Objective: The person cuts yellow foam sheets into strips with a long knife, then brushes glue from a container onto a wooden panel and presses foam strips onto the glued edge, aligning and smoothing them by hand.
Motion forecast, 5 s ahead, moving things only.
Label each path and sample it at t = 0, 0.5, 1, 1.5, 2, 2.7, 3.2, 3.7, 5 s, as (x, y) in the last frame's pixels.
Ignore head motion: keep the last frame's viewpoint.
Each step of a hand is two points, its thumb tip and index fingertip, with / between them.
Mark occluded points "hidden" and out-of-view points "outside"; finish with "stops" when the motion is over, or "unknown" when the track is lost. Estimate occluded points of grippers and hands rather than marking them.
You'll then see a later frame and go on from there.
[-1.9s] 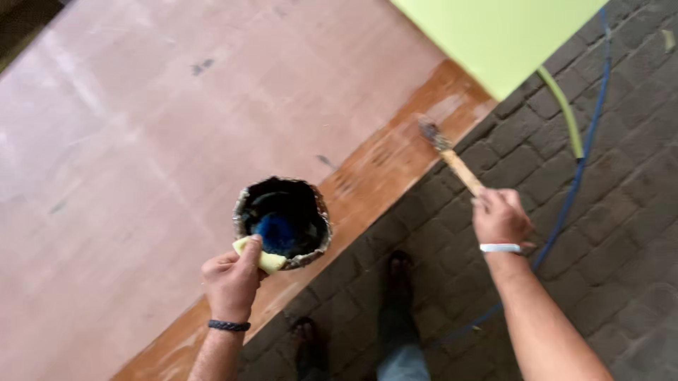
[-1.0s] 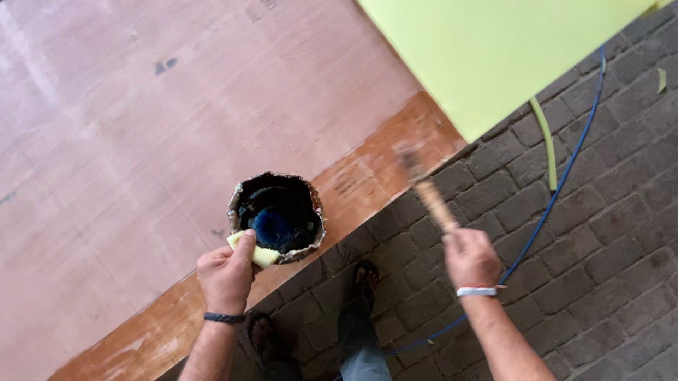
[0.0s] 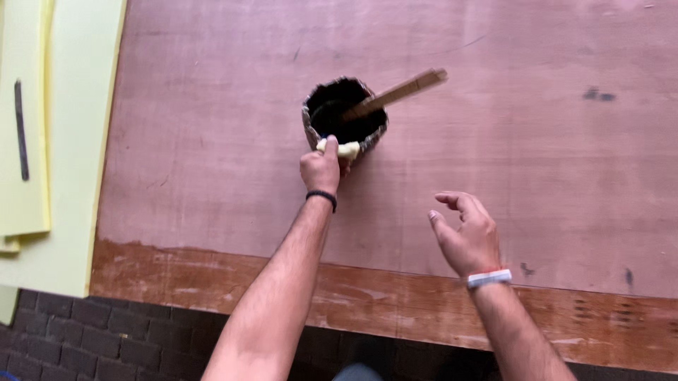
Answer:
dark crusted glue container: (344, 121) (309, 125) stops
long yellow foam strip: (21, 122) (21, 122) (21, 122) (21, 122) (21, 122) (21, 122) (20, 93) outside outside
left hand: (333, 136)/(342, 158) (321, 180)/(346, 198) (191, 334)/(208, 312) outside outside outside outside outside outside
right hand: (434, 214)/(441, 195) (425, 236)/(433, 199) (379, 248)/(376, 237) (227, 273)/(251, 278) (33, 306)/(57, 311) (27, 210)/(52, 197) (61, 195)/(90, 183) outside outside

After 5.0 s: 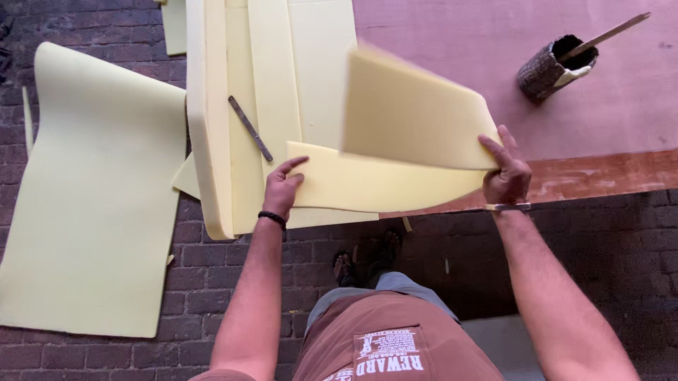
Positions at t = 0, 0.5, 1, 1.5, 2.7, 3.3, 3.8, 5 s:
long yellow foam strip: (445, 143) (396, 155) (353, 161) (371, 187) (472, 196) (457, 190) stops
left hand: (302, 174)/(298, 150) (308, 175)/(303, 156) (342, 182)/(338, 158) (334, 201)/(332, 178) (369, 212)/(364, 213) (364, 211)/(361, 214) (365, 212)/(361, 215) (375, 225)/(369, 204)
right hand: (495, 142)/(483, 134) (454, 151)/(440, 143) (375, 172)/(377, 144) (410, 183)/(386, 155) (528, 198)/(529, 188) (508, 202)/(506, 192) (504, 205)/(502, 194) (499, 205)/(499, 195)

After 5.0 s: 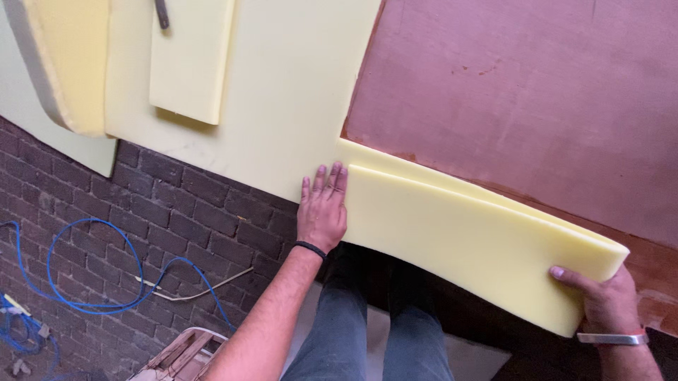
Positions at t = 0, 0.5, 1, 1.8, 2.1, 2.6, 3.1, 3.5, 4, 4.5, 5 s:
long yellow foam strip: (477, 243) (461, 238) (456, 250) (611, 293) (595, 296) (554, 272) (545, 268) (539, 263) (535, 239) stops
left hand: (337, 202)/(342, 167) (345, 205)/(338, 180) (391, 233)/(389, 218) (562, 299)/(571, 255) (540, 289)/(557, 243) (601, 304)/(611, 254) (646, 322)/(664, 276) (653, 323)/(674, 280) (635, 310)/(655, 271) (476, 220)/(461, 183) (363, 208)/(342, 179)
right hand: (555, 269)/(572, 249) (544, 263)/(595, 251) (574, 289)/(609, 275) outside outside outside outside outside (674, 315)/outside (514, 255)/(555, 223) (392, 214)/(407, 170)

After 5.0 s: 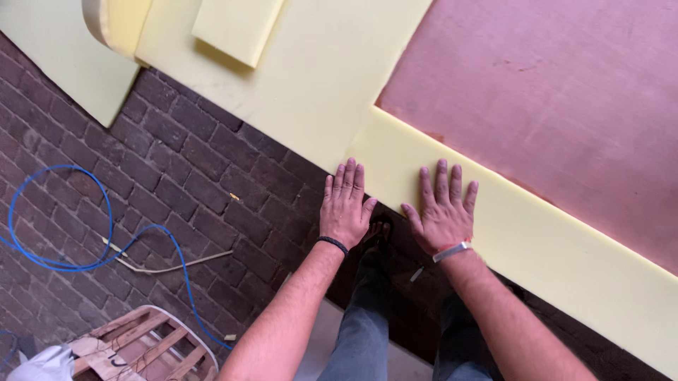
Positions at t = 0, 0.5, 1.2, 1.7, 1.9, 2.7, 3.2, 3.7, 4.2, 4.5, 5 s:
long yellow foam strip: (524, 241) (524, 241) (524, 241) (524, 241) (524, 241) (524, 241) (524, 241) (527, 255) (564, 287) (592, 313) (531, 259)
left hand: (375, 197)/(361, 164) (352, 181)/(361, 173) (468, 279)/(485, 242) (558, 318)/(585, 305) (576, 342)/(604, 309) (591, 333)/(601, 294) (585, 336)/(601, 297) (589, 342)/(603, 300) (600, 343)/(604, 299) (603, 342)/(606, 298) (609, 339)/(630, 306)
right hand: (404, 208)/(427, 168) (394, 216)/(412, 164) (529, 307)/(547, 269) outside outside outside outside outside outside outside outside

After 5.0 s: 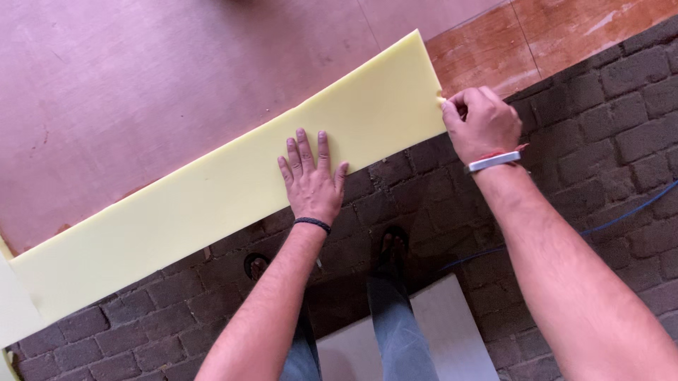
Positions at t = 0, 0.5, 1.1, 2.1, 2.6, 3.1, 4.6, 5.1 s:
long yellow foam strip: (242, 184) (236, 191) (233, 194) (234, 168) stops
left hand: (343, 164)/(320, 133) (360, 137)/(336, 101) (363, 139)/(339, 103) (362, 150)/(344, 110) (289, 207)/(290, 166) (151, 256)/(155, 230) outside outside
right hand: (442, 101)/(453, 105) (434, 110)/(445, 112) (435, 112)/(446, 116) (364, 105)/(385, 51) (325, 162)/(330, 111) (217, 236)/(184, 187) (50, 258)/(19, 219) outside

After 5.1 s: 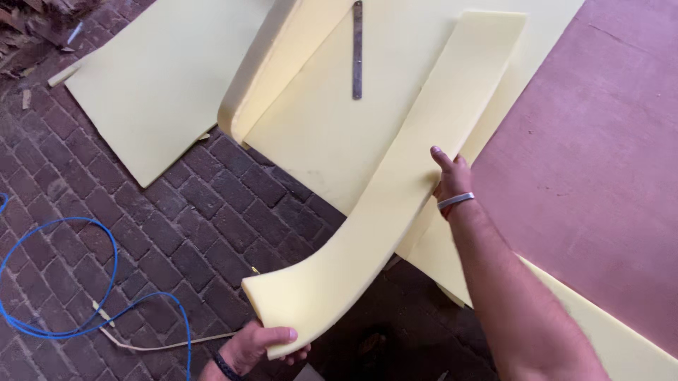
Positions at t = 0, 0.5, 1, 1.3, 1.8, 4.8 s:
long yellow foam strip: (408, 180) (630, 306) outside outside outside outside
left hand: (291, 331)/(305, 326) (379, 294)/(365, 247) outside/(578, 370) outside outside outside
right hand: (431, 150)/(440, 150) (656, 323)/(654, 310) outside outside outside unknown

